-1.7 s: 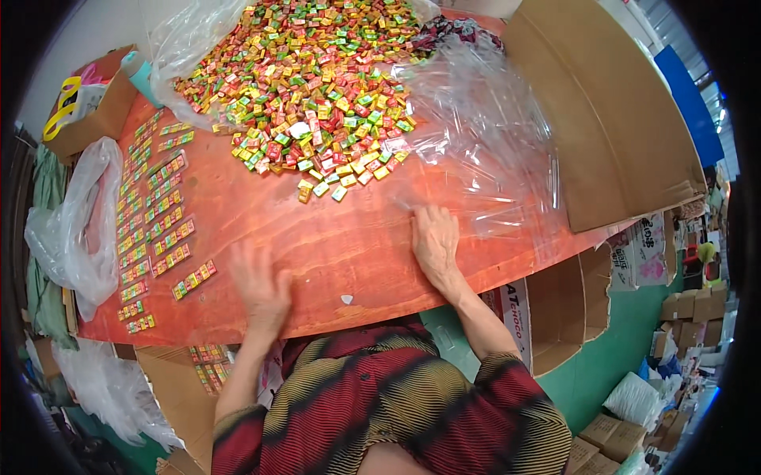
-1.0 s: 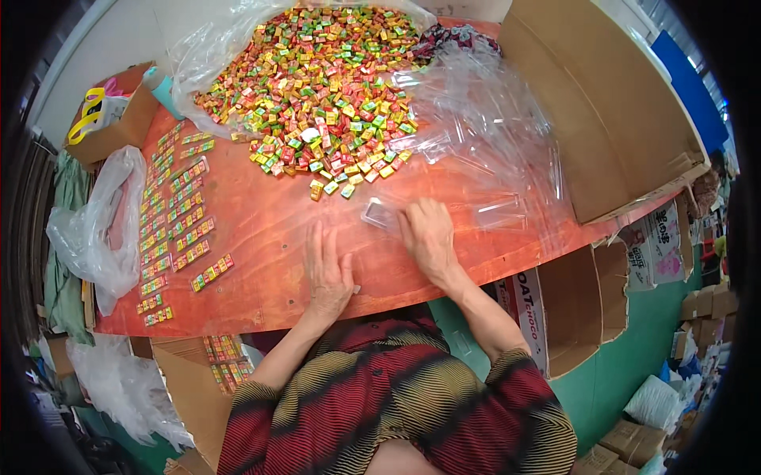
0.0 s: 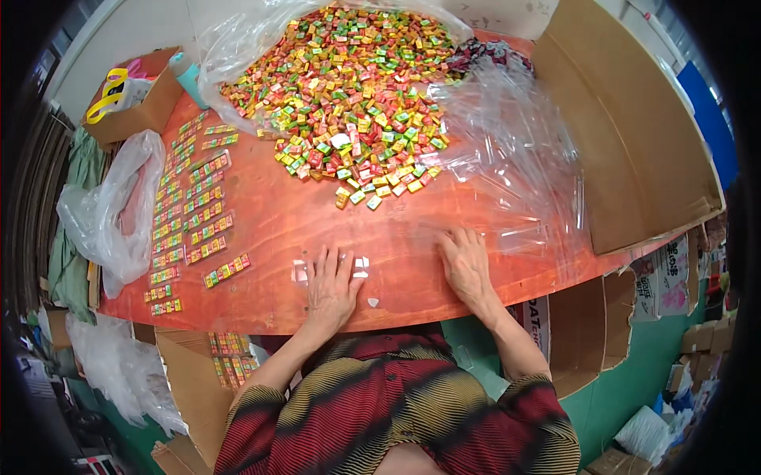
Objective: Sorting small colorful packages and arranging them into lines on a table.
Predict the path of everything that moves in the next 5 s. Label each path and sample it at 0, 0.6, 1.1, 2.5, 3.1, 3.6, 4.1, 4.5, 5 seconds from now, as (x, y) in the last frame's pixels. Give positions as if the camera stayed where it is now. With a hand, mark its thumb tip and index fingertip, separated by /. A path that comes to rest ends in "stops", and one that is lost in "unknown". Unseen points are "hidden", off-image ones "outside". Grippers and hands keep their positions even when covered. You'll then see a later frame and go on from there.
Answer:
clear plastic tray: (331, 270) (337, 274) (351, 272) stops
small green candy package: hidden hidden hidden hidden hidden (398, 212) (384, 214) (374, 214) (373, 214)
small yellow candy package: (341, 202) (341, 202) (342, 200) hidden hidden (332, 223) hidden hidden hidden
left hand: (361, 279)/(351, 252) (366, 267)/(359, 243) (356, 219)/(354, 203) (357, 229)/(359, 212) (352, 228)/(352, 209) (344, 234)/(342, 207) (367, 233)/(367, 207) stops
right hand: (442, 251)/(437, 237) (383, 212)/(379, 205) (367, 176)/(371, 174) (393, 211)/(391, 200) (364, 198)/(369, 192) (364, 226)/(359, 201) (390, 224)/(385, 202) (389, 219)/(382, 202) (403, 198)/(413, 191)

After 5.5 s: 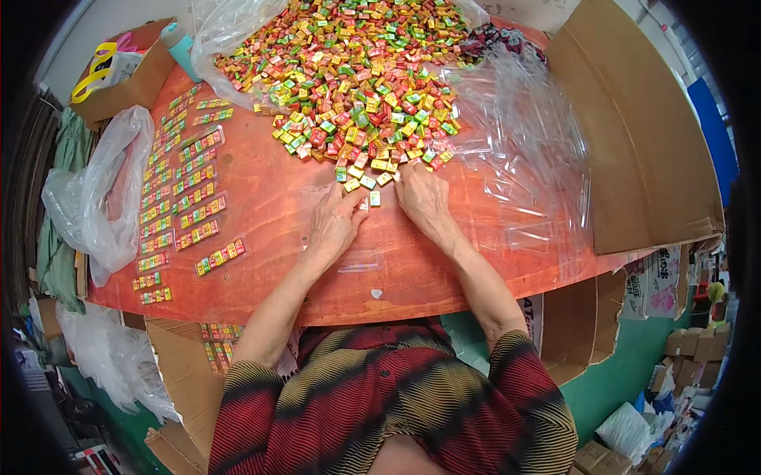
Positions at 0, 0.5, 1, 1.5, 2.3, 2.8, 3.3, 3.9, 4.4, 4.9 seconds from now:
small red candy package: (364, 204) (364, 203) hidden hidden hidden hidden hidden hidden hidden (339, 256)
small green candy package: (375, 198) (375, 198) (376, 203) (376, 202) (376, 202) (378, 201) (378, 201) (379, 202) (374, 208) (348, 255)
small red candy package: hidden (393, 197) (385, 203) (387, 201) (387, 201) (389, 201) (388, 201) (388, 202) (382, 208) (358, 255)
small green candy package: hidden hidden hidden (397, 202) (397, 202) (398, 201) (401, 198) (395, 203) (391, 210) (366, 254)
small yellow candy package: hidden (424, 171) (424, 171) (418, 182) (410, 200) hidden hidden hidden hidden hidden
left hand: (366, 214)/(367, 194) (366, 213)/(367, 193) (371, 214)/(376, 192) (372, 214)/(375, 193) (371, 214)/(375, 192) (373, 214)/(375, 193) (371, 214)/(375, 193) (374, 215)/(379, 193) (367, 217)/(372, 199) (336, 268)/(334, 246)
right hand: (401, 182)/(409, 176) (408, 207)/(413, 185) (394, 209)/(386, 190) (417, 196)/(423, 196) (413, 207)/(414, 184) (403, 212)/(400, 191) (414, 202)/(406, 181) (400, 213)/(392, 192) (391, 216)/(384, 199) (384, 270)/(373, 249)

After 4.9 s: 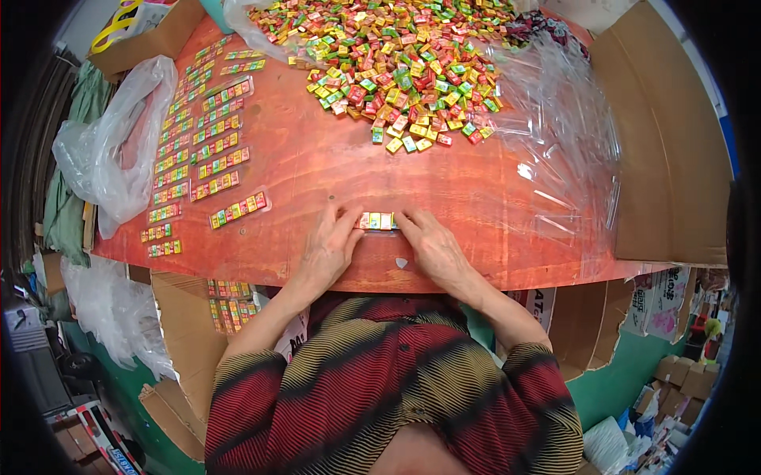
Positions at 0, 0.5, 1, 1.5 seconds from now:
small red candy package: (364, 220) (357, 219) (362, 219) (347, 222)
left hand: (360, 232)/(360, 208) (348, 219)/(342, 198) (357, 224)/(351, 205) (347, 227)/(344, 203)

